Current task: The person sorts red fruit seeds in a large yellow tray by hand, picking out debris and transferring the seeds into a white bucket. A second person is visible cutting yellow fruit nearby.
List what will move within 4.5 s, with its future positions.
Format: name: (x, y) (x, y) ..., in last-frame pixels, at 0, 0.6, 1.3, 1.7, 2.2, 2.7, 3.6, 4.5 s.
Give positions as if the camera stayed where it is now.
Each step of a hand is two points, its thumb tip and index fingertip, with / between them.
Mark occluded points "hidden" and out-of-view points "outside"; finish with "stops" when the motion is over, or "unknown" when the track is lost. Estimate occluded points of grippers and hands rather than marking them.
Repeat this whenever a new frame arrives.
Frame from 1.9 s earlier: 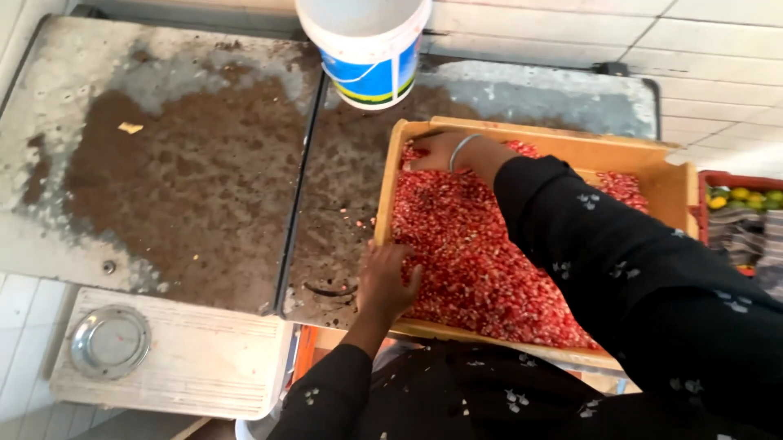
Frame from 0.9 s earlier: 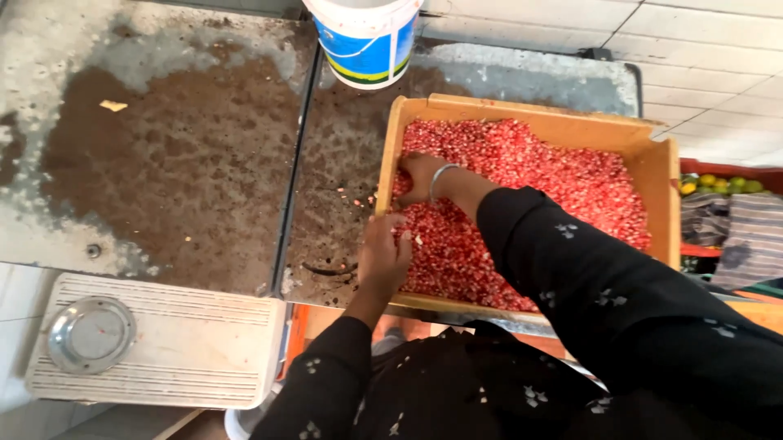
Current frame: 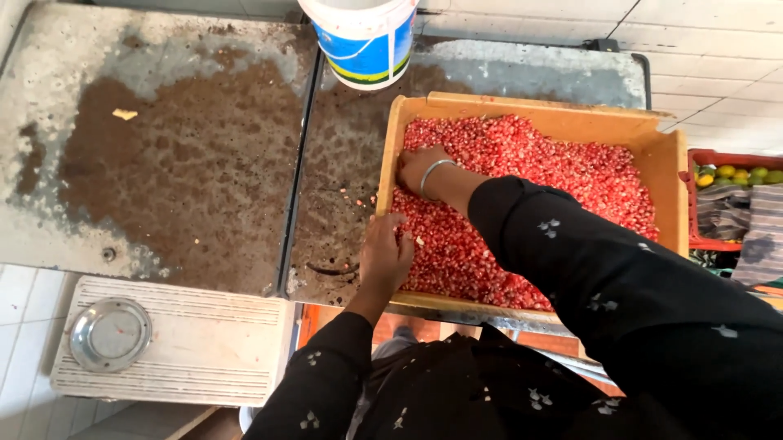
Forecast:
orange-handled knife: hidden (475, 200) (579, 150) (568, 80) (570, 69) stops
large yellow tray of red seeds: (532, 208) (530, 221) (542, 220) (546, 222) stops
left hand: (407, 236)/(403, 219) (409, 233)/(404, 219) (411, 236)/(404, 220) (396, 237)/(394, 225) (407, 259)/(412, 249) (423, 197)/(423, 196) (460, 240)/(456, 215) (437, 218)/(459, 229)
right hand: (420, 183)/(403, 176) (507, 208)/(497, 184) (595, 190)/(599, 182) (595, 102)/(597, 103) (602, 190)/(604, 182) (595, 261)/(592, 258) outside (590, 229)/(533, 237)

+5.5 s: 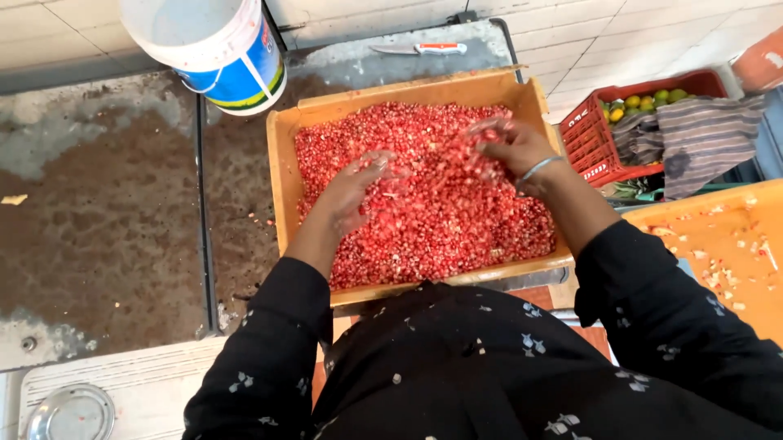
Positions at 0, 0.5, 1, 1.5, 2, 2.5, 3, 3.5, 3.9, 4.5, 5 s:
left hand: (380, 163)/(383, 162) (352, 236)/(358, 221) (376, 248)/(375, 234) (409, 231)/(409, 223) (415, 225)/(414, 221) (472, 230)/(464, 222) (430, 142)/(426, 137) (381, 174)/(377, 170) (394, 170)/(394, 160) (401, 146)/(406, 146) (395, 169)/(397, 163)
right hand: (469, 155)/(469, 149) (501, 171)/(501, 161) (494, 255)/(498, 249) (502, 235)/(502, 229) (494, 235)/(494, 229) (482, 219)/(472, 223) (659, 251)/(669, 231) (498, 179)/(500, 171) (506, 186)/(506, 177) (510, 227)/(512, 220) (513, 225)/(514, 218)

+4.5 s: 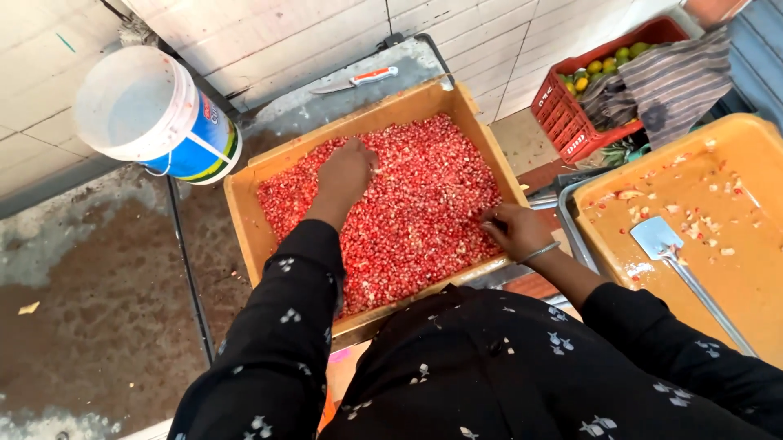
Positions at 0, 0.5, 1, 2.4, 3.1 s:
left hand: (365, 173)/(369, 172) (364, 195)/(365, 189) (360, 199)/(357, 196) (339, 332)/(322, 314) outside
right hand: (483, 227)/(484, 220) (485, 225)/(485, 218) (495, 217)/(493, 211) (454, 231)/(452, 220) (347, 275)/(345, 269)

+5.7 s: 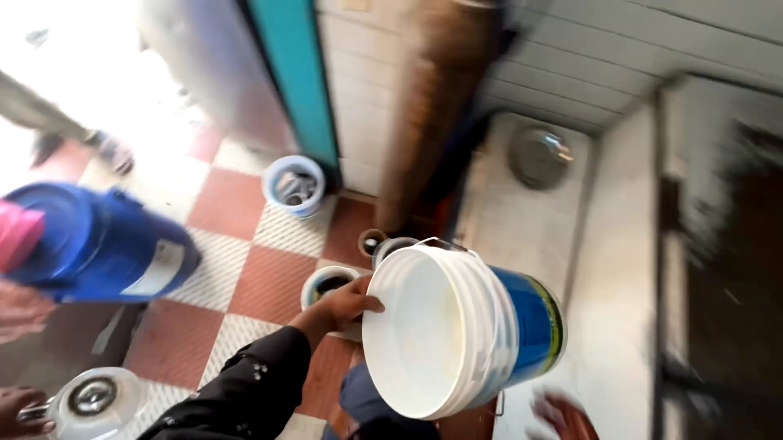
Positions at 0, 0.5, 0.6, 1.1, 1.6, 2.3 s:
white bucket with blue label: (440, 330) (642, 410) (654, 417) (739, 384) outside (767, 413)
white bucket with blue label: (502, 326) (686, 438) outside outside outside outside
left hand: (381, 302)/(390, 286) (663, 390)/(663, 359) (702, 401)/(701, 371) outside outside outside
right hand: (576, 395)/(572, 375) outside outside outside outside outside

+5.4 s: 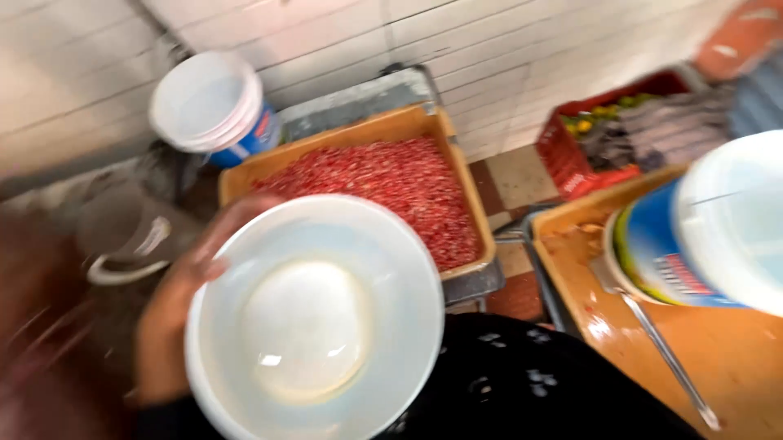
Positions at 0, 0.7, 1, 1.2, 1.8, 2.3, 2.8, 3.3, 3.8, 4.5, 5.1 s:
large yellow tray of red seeds: (361, 202) (361, 202) (361, 202) (361, 202) (361, 202) (351, 206) (376, 212) (387, 223) (371, 224) (373, 184) (375, 172)
white bucket with blue label: (314, 320) (488, 296) (739, 354) (772, 352) (308, 272) (287, 380) (282, 335) (233, 277) (202, 267) (207, 167) (215, 174)
left hand: (198, 285)/(257, 224) (392, 189)/(418, 167) (400, 231)/(408, 221) (411, 279)/(410, 274) (265, 313)/(229, 267) (261, 429)/(222, 399) (273, 401)/(237, 387) (251, 341)/(186, 322) (213, 310)/(202, 293) (218, 196)/(178, 215) (330, 231)/(324, 233)
right hand: (709, 236)/(707, 213) (544, 423)/(579, 388) (675, 357)/(704, 332) (603, 301)/(626, 274) (383, 314)/(384, 268) (411, 130)/(438, 120) (475, 196)/(480, 194) (476, 268)/(470, 274) (454, 279)/(462, 280) (417, 245)/(409, 268) (412, 185)/(411, 187)

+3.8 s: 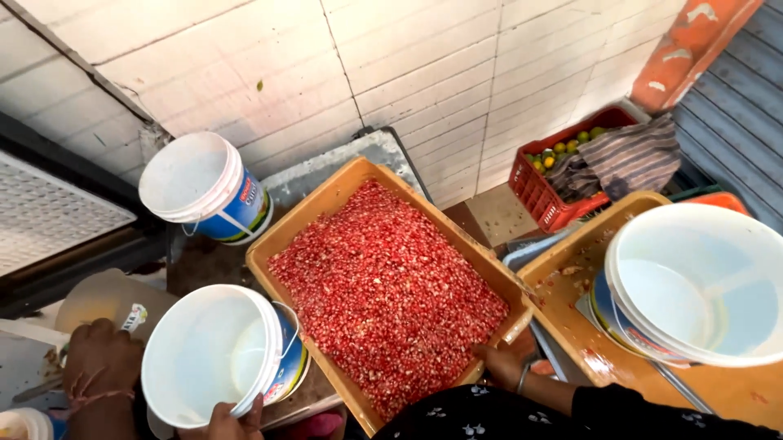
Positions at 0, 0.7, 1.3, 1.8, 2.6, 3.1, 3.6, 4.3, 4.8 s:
large yellow tray of red seeds: (389, 293) (389, 255) stops
white bucket with blue label: (223, 357) (227, 256) (235, 264) stops
handful of red seeds: hidden hidden hidden hidden (441, 257) (305, 201) (275, 278) stops
handful of red seeds: hidden hidden hidden hidden hidden hidden hidden (414, 271) (405, 248)
left hand: (234, 402)/(222, 382) (238, 283)/(199, 304) (350, 310)/(343, 310) (362, 300)/(365, 299) (369, 252)/(378, 245) (216, 214)/(236, 192) (249, 237)/(257, 230) (366, 266)/(387, 264) (365, 249)/(382, 236)
right hand: (480, 348)/(489, 347) (438, 315)/(432, 339) (429, 259)/(428, 258) (461, 254)/(445, 260) (437, 234)/(405, 234) (290, 171)/(256, 174) (286, 207)/(279, 209) (445, 228)/(425, 234) (434, 228)/(404, 226)

